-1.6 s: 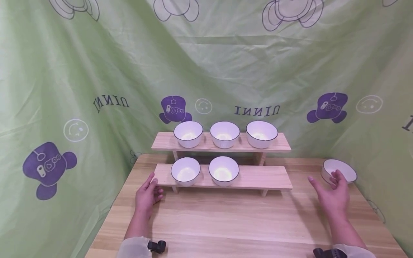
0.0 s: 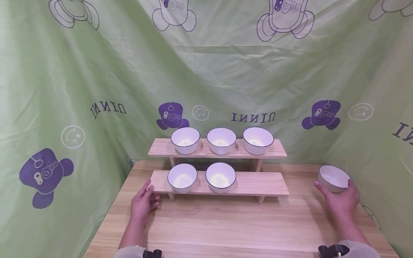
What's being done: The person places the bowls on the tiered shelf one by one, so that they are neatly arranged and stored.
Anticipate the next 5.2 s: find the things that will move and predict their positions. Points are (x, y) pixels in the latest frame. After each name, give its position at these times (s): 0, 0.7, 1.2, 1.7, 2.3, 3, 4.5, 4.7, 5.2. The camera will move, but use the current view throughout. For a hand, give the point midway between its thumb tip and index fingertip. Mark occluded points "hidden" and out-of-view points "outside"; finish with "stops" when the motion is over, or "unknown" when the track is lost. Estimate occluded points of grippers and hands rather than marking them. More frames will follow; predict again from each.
white bowl with dark rim: (334, 178) (335, 179) (335, 178) (335, 178) (335, 178) (335, 178) (328, 178) (326, 179) (321, 178)
right hand: (338, 182) (340, 182) (341, 181) (341, 181) (339, 179) (340, 179) (332, 179) (330, 179) (325, 179)

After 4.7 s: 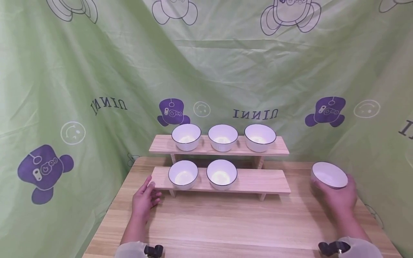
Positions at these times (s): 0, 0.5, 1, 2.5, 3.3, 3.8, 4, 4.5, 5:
white bowl with dark rim: (329, 177) (324, 177) (319, 177) (298, 179) (286, 180) (278, 180) (274, 180) (266, 179) (259, 177)
right hand: (333, 178) (328, 177) (322, 178) (303, 181) (291, 181) (281, 182) (279, 181) (270, 180) (263, 179)

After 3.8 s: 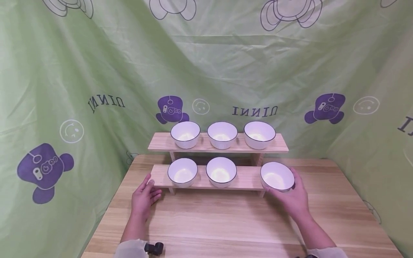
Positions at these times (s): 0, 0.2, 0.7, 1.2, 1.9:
white bowl with dark rim: (277, 178) (274, 177) (266, 176) (259, 175) hidden
right hand: (281, 179) (278, 179) (269, 178) (262, 177) unknown

